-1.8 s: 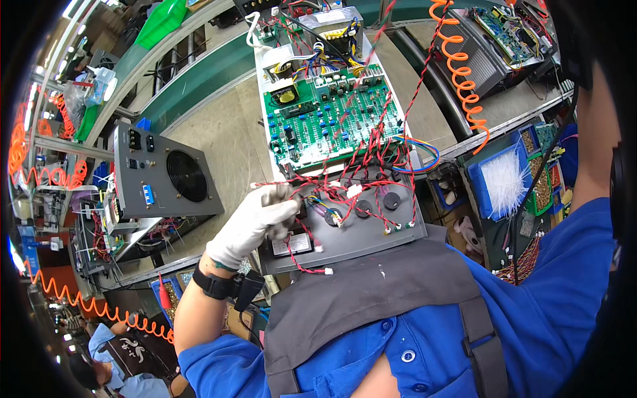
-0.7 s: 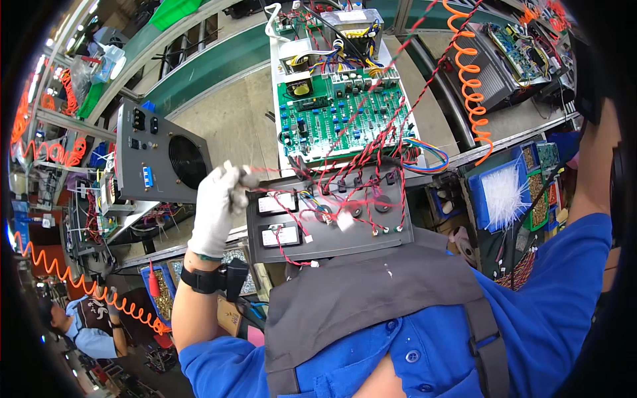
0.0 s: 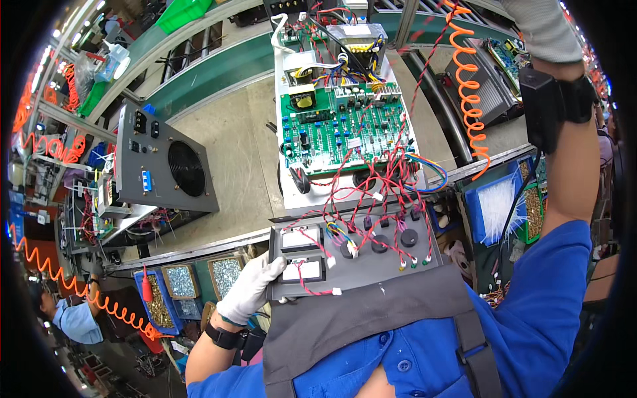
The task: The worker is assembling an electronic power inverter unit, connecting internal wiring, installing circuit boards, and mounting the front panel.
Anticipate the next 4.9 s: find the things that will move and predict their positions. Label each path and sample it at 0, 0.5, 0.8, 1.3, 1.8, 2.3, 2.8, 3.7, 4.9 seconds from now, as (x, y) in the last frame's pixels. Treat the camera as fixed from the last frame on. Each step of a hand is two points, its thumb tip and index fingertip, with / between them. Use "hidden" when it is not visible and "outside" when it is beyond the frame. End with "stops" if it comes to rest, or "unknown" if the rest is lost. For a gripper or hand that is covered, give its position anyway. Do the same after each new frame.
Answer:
red and black twisted wires: (413, 99) (413, 93) (320, 97) (305, 46) (298, 92) (340, 86) (359, 168) (321, 123) (346, 181)
left hand: (283, 259)/(294, 256) (269, 242)/(262, 236) (301, 126)/(275, 75) (247, 16)/(280, 29) (203, 60)/(235, 36) (299, 118)/(307, 87) (310, 197)/(336, 197) (309, 204)/(319, 178) (319, 199)/(323, 189)
right hand: (435, 47)/(413, 37) (396, 9)/(380, 9) (334, 102)/(331, 97) (329, 68)/(334, 82) (333, 114)/(328, 124) (380, 90)/(375, 84) (394, 181)/(396, 178) (331, 129)/(336, 135) (364, 183)/(364, 178)

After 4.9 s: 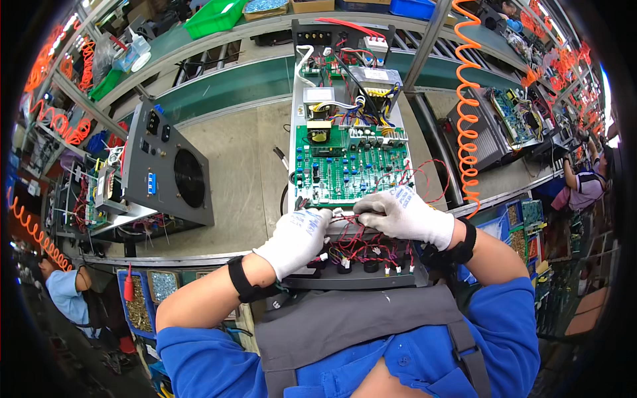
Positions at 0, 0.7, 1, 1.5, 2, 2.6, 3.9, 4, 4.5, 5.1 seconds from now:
red and black twisted wires: (346, 217) (366, 225) (347, 231) (360, 231) (350, 224) (353, 222) (340, 214) (336, 212) (343, 219) (347, 231)
left hand: (319, 231)/(323, 221) (342, 240)/(354, 229) (317, 233)/(325, 221) (338, 247)/(358, 234) (324, 244)/(324, 233) (321, 238)/(336, 209) (319, 241)/(328, 230) (309, 231)/(307, 222) (329, 242)/(335, 214) (336, 234)/(347, 211)
right hand: (364, 220)/(364, 216) (377, 232)/(373, 228) (373, 230)/(380, 223) (353, 204)/(361, 200) (377, 230)/(379, 223) (374, 234)/(375, 224) (363, 213)/(363, 204) (365, 218)/(366, 210) (357, 242)/(358, 228) (358, 238)/(358, 222)

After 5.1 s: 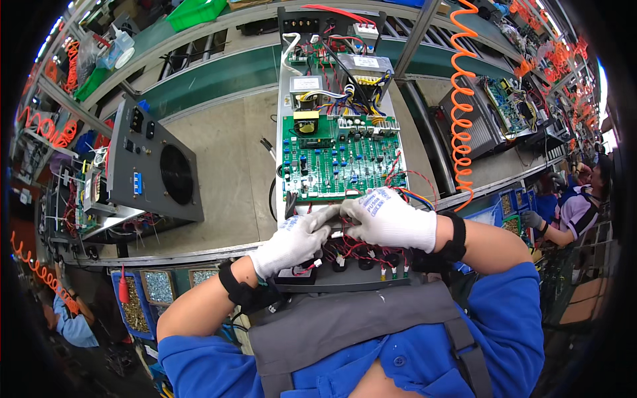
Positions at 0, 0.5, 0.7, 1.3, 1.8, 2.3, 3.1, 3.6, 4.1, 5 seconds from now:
left hand: (327, 228)/(338, 203) (334, 227)/(341, 220) (335, 227)/(340, 227) (342, 226)/(344, 219) (326, 243)/(329, 239) (326, 236)/(329, 242) (326, 227)/(322, 243) (327, 228)/(331, 239) (331, 228)/(332, 235) (343, 216)/(339, 221)
right hand: (350, 232)/(350, 215) (346, 236)/(342, 224) (353, 229)/(350, 218) (354, 246)/(361, 239) (342, 221)/(339, 218) (350, 200)/(322, 168) (344, 202)/(316, 159) (357, 191)/(354, 184) (361, 190)/(352, 157) (356, 197)/(329, 158)

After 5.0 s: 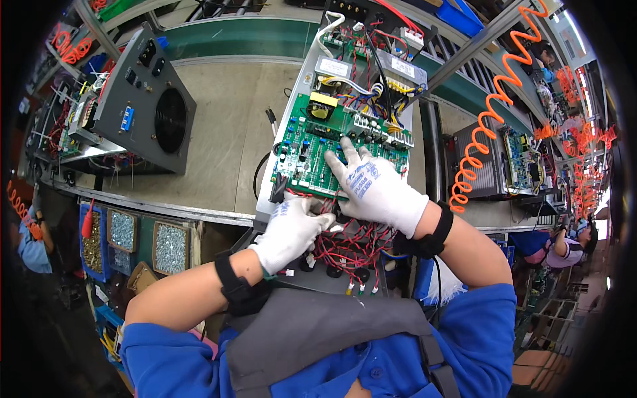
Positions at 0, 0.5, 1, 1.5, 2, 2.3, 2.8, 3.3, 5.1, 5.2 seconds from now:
red and black twisted wires: (326, 214) (324, 226) (324, 211) (314, 209) (321, 211) (321, 211) (310, 211) (317, 205) (319, 212) (325, 210)
left hand: (328, 215)/(322, 218) (328, 237)/(318, 252) (323, 213)/(312, 217) (306, 211)/(304, 216) (317, 203)/(319, 211) (325, 213)/(330, 220) (300, 223)/(291, 222) (322, 205)/(327, 212) (315, 203)/(314, 207) (320, 203)/(320, 208)
right hand: (347, 199)/(332, 150) (347, 197)/(332, 149) (345, 197)/(331, 149) (346, 196)/(332, 149) (336, 200)/(331, 150) (332, 202)/(332, 150) (333, 202)/(332, 150) (335, 200)/(331, 152) (447, 318)/(446, 311) (454, 280)/(448, 277)

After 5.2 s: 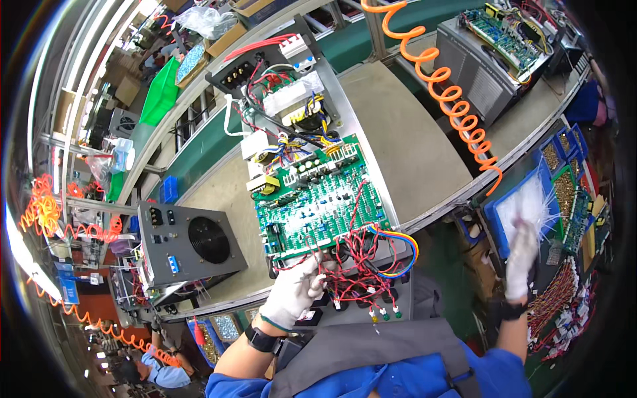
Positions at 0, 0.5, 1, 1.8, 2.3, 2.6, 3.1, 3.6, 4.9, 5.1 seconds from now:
pink-handled screwdriver: (519, 223) (413, 170) (372, 159) (395, 165) (375, 168) (376, 171) (374, 173) (380, 172) (407, 209) (422, 188)
left hand: (314, 255)/(321, 257) (308, 265)/(313, 262) (312, 260)/(318, 260) (316, 262)/(327, 271) (313, 258)/(321, 264) (289, 275)/(293, 270) (265, 166)/(282, 159) (265, 173)/(274, 166) (281, 341)/(277, 327) (268, 333)/(270, 317)
right hand: (521, 226)/(516, 222) (442, 173)/(442, 172) (374, 163)/(377, 155) (403, 162)/(404, 156) (372, 174)/(373, 164) (373, 175)/(374, 163) (372, 176)/(373, 169) (376, 176)/(376, 169) (433, 232)/(416, 226) (447, 206)/(437, 201)

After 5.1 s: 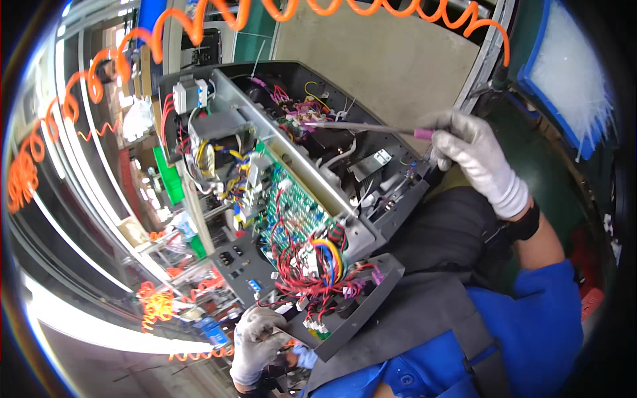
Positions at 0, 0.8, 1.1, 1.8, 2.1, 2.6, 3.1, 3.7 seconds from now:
gray front panel: (340, 308) (311, 330) (314, 333) (319, 331) (319, 332) (322, 330) (319, 301) (327, 299)
pink-handled screwdriver: (383, 129) (322, 76) (273, 99) hidden hidden hidden (367, 113) (291, 276)
left hand: (286, 336)/(281, 325) (251, 326)/(256, 317) (257, 331)/(256, 323) (262, 333)/(260, 326) (260, 330)/(257, 325) (265, 335)/(263, 329) (301, 325)/(287, 313) (271, 327)/(293, 298)
right hand: (433, 135)/(421, 130) (325, 100)/(320, 102) (304, 130)/(297, 129) (282, 173)/(276, 170) (295, 178)/(295, 173) (283, 176)/(275, 171) (435, 91)/(403, 80) (328, 317)/(304, 315)

